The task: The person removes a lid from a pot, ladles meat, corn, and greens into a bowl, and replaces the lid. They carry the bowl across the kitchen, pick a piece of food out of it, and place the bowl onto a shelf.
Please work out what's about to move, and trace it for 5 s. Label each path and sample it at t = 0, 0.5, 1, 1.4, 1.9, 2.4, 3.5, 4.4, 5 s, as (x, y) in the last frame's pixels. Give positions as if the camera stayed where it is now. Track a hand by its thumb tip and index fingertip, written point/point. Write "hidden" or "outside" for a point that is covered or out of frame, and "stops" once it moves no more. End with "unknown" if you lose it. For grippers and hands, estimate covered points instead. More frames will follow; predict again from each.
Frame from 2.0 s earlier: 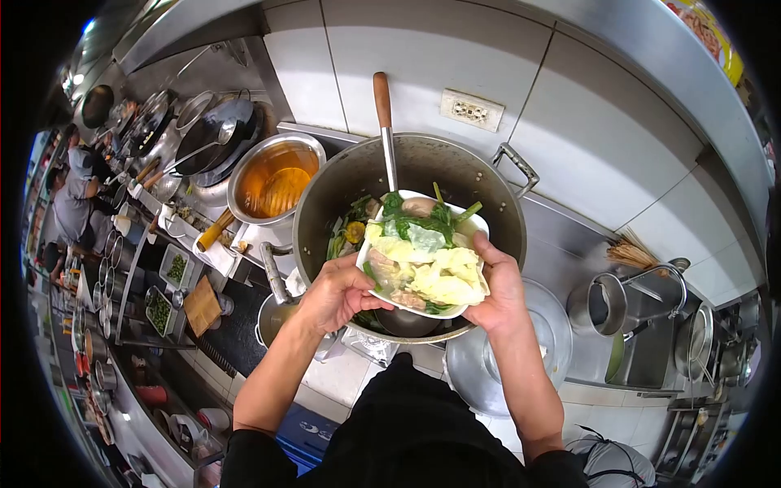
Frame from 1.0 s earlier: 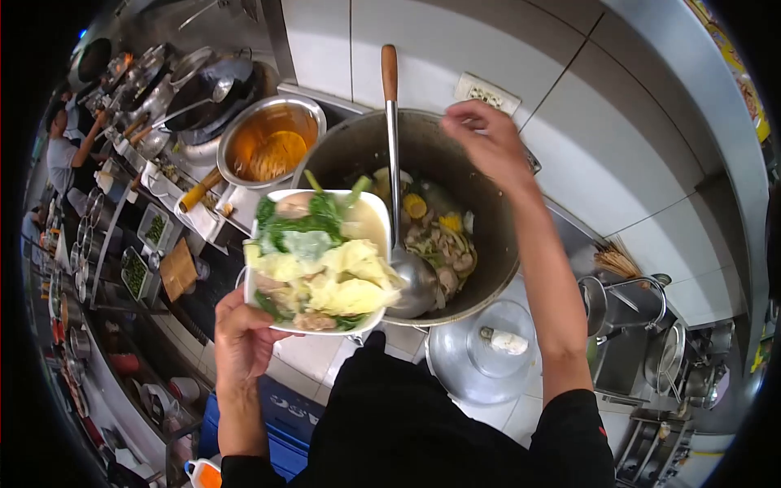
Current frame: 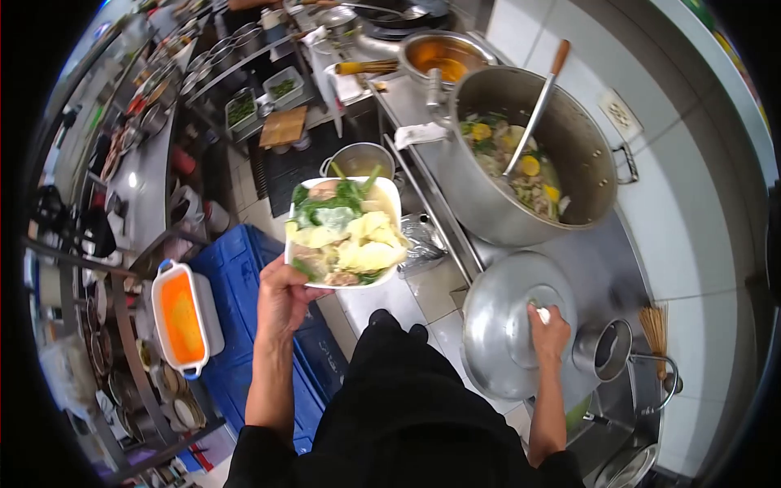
white square bowl of greens and meat: (344, 233) (331, 234) (330, 232) (324, 228) (315, 212) (314, 280) outside outside hidden
large metal pot lid: (522, 323) (543, 351) (570, 180) (530, 121) (519, 90) (518, 94) (458, 179) (458, 179) hidden
pale cabbage leaf: (372, 244) (356, 248) (354, 247) (354, 235) (349, 204) (350, 267) outside outside hidden
left hand: (299, 276)/(318, 247) (293, 269)/(310, 246) (295, 268)/(309, 247) (300, 276)/(306, 252) (302, 268)/(304, 241) (315, 346)/(308, 315) outside outside unknown
right hand: (530, 308)/(545, 314) (575, 342)/(580, 356) (592, 133)/(611, 151) (531, 82)/(550, 89) (506, 56)/(524, 57) (504, 55)/(523, 53) outside outside unknown

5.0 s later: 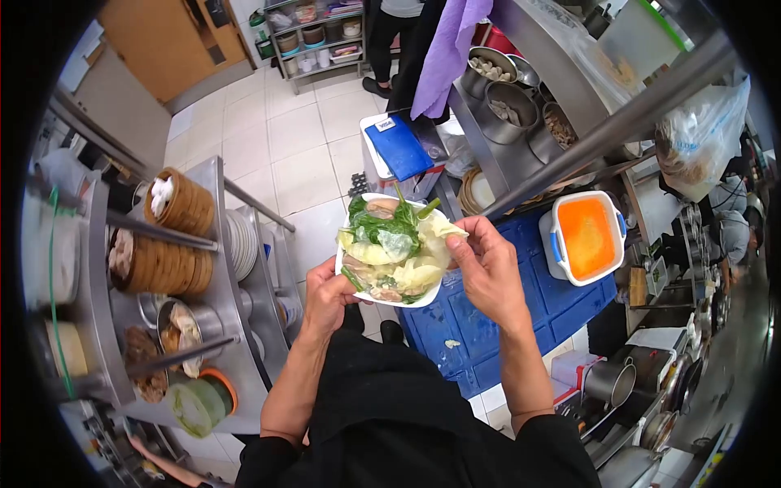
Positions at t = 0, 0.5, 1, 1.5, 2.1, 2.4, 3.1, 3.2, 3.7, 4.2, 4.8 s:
white square bowl of greens and meat: (390, 251) (361, 159) (340, 83) (337, 27) (403, 11) (455, 25) (529, 103) (532, 108) (536, 126) (542, 136) (544, 139)
pale cabbage leaf: (442, 232) (402, 120) (348, 11) hidden hidden hidden hidden hidden hidden hidden hidden
left hand: (351, 284)/(365, 260) (319, 169)/(338, 162) (302, 86)/(319, 81) (304, 22)/(318, 22) (379, 0)/(391, 5) (434, 12)/(445, 19) (520, 88)/(524, 95) (523, 94)/(527, 100) (531, 111)/(534, 117) (537, 120)/(539, 127) (540, 123)/(540, 128)
right hand: (453, 236)/(452, 235) (414, 113)/(413, 122) (356, 7)/(351, 10) outside (393, 6)/(404, 9) (428, 22)/(435, 26) (487, 98)/(488, 104) (501, 106)/(501, 112) (510, 125)/(507, 127) (499, 108)/(499, 112) (504, 99)/(506, 107)

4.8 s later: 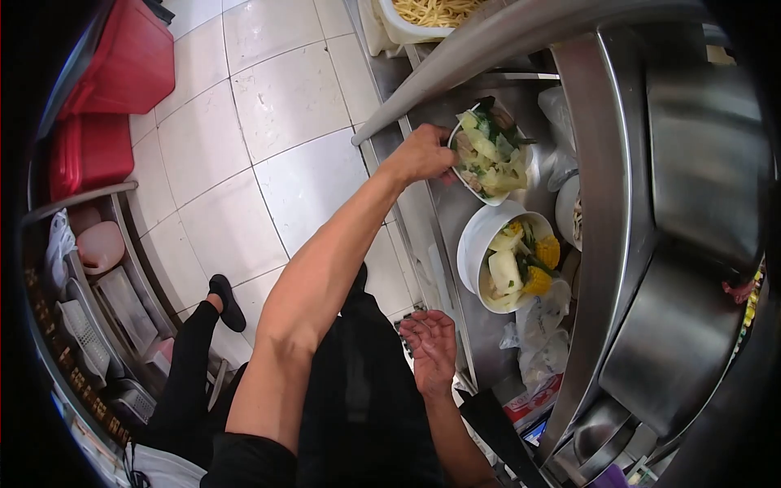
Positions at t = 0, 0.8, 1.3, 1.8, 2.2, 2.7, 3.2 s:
small piece of meat: hidden hidden hidden (475, 174) (480, 180) (518, 180) (492, 275)
left hand: (455, 158)/(463, 157) (312, 301)/(296, 287) (292, 362)/(273, 351) (293, 359)/(274, 349) (292, 360)/(273, 351) (294, 359)/(275, 351) (285, 357)/(267, 350)
right hand: (426, 341)/(431, 311) (392, 317)/(403, 304) (469, 177)/(483, 166) (470, 179)/(482, 164) (472, 184)/(485, 171) (522, 180)/(533, 172) (538, 296)/(527, 248)

